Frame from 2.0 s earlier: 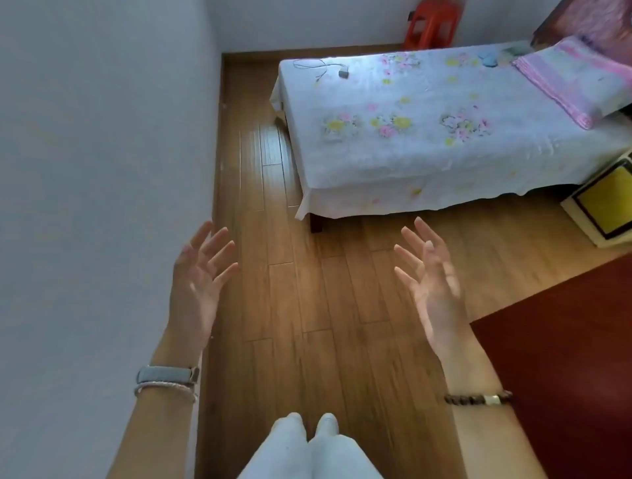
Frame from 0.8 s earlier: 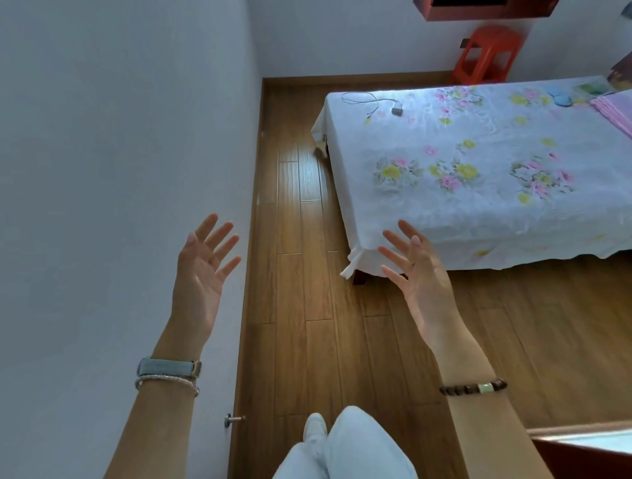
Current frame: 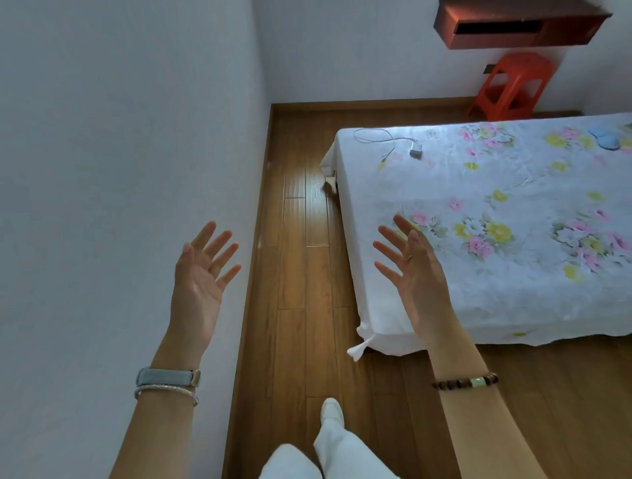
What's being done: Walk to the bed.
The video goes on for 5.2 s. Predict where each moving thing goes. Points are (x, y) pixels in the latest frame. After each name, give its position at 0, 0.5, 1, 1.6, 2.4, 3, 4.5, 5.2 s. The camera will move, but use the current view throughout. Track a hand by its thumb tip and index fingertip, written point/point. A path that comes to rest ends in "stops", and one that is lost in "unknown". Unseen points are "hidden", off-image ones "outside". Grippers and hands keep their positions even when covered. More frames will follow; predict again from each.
left hand: (190, 244)/(218, 223) (218, 154)/(237, 148) (222, 77)/(239, 78) (241, 46)/(254, 49) (262, 1)/(270, 4) outside outside outside
right hand: (408, 230)/(392, 216) (389, 147)/(380, 145) (351, 79)/(348, 80) (351, 46)/(348, 47) (349, 1)/(348, 5) outside outside outside

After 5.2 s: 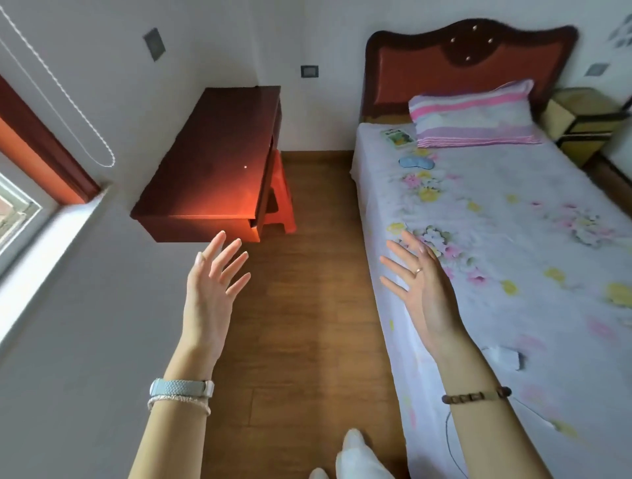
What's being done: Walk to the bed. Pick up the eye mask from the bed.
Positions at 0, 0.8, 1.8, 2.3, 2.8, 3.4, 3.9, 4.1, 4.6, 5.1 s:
blue eye mask: (417, 162) (417, 162) (417, 162) (417, 162) (417, 162) (417, 162) (417, 162) (415, 161) (415, 160) (431, 124)
left hand: (202, 252)/(225, 231) (318, 127)/(327, 125) (343, 52)/(352, 56) (364, 46)/(372, 53) (386, 44)/(394, 50) (406, 102)/(407, 105) (400, 149)/(402, 148) (400, 157)/(400, 155) (405, 157)/(405, 157) (416, 118)/(418, 118)
right hand: (418, 245)/(400, 230) (462, 144)/(449, 136) (442, 76)/(436, 69) (448, 73)/(445, 70) (459, 65)/(455, 63) (450, 102)/(449, 107) (434, 150)/(435, 154) (432, 157)/(435, 160) (427, 160)/(427, 159) (449, 124)/(447, 124)

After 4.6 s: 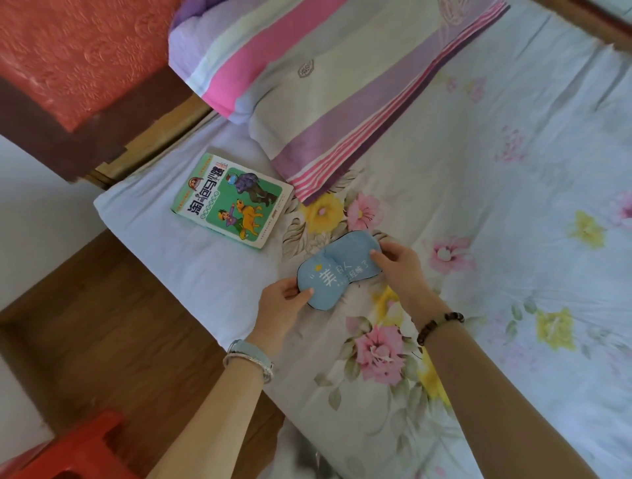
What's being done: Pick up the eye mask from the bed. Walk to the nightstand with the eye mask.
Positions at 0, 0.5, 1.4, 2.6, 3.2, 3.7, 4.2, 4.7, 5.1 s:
blue eye mask: (339, 268) (372, 228) hidden hidden hidden hidden hidden hidden hidden
left hand: (312, 288)/(310, 281) (293, 242)/(302, 236) unknown
right hand: (373, 254)/(368, 249) (461, 212)/(452, 216) unknown

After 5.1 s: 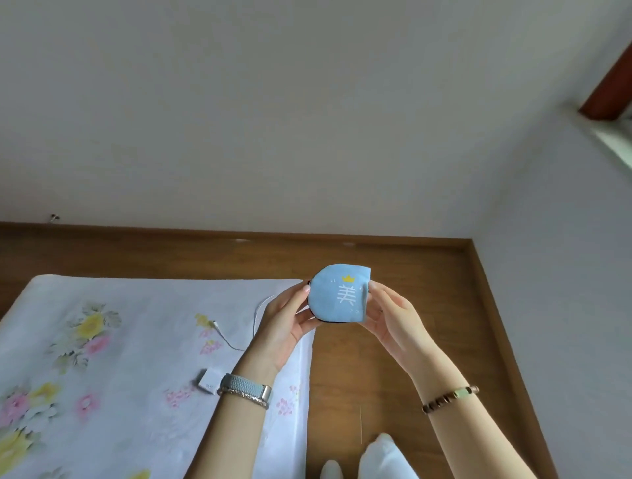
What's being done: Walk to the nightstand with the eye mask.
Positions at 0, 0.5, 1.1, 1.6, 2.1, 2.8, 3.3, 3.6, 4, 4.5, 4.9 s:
blue eye mask: (340, 293) (371, 206) (336, 148) (278, 111) (209, 117) (104, 106) (20, 115) outside outside outside outside
left hand: (308, 288)/(320, 282) (349, 203)/(352, 202) (321, 146)/(322, 148) (264, 110)/(265, 112) (197, 120)/(195, 122) (94, 113)/(90, 112) (5, 119)/(4, 125) outside outside outside outside
right hand: (368, 284)/(355, 283) (392, 201)/(382, 201) (351, 144)/(345, 147) (289, 106)/(283, 108) (217, 109)/(210, 112) (111, 96)/(103, 100) (27, 103)/(20, 108) outside outside outside outside

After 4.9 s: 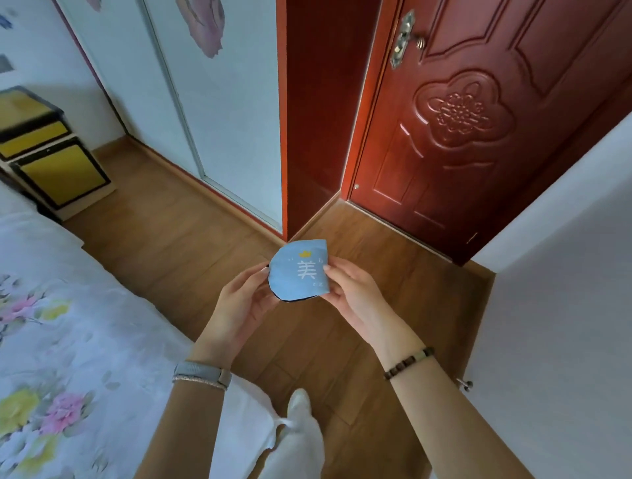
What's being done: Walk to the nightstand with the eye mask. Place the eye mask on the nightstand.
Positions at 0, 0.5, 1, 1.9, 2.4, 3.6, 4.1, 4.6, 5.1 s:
blue eye mask: (299, 270) (227, 176) (177, 130) (68, 78) (25, 67) outside outside outside outside
left hand: (265, 270)/(276, 266) (197, 179)/(207, 178) (152, 136)/(160, 138) (46, 84)/(51, 83) (2, 70)/(6, 70) outside outside outside outside
right hand: (324, 267)/(319, 256) (248, 170)/(241, 166) (191, 117)/(183, 117) (80, 67)/(74, 69) (37, 58)/(34, 61) outside outside outside outside

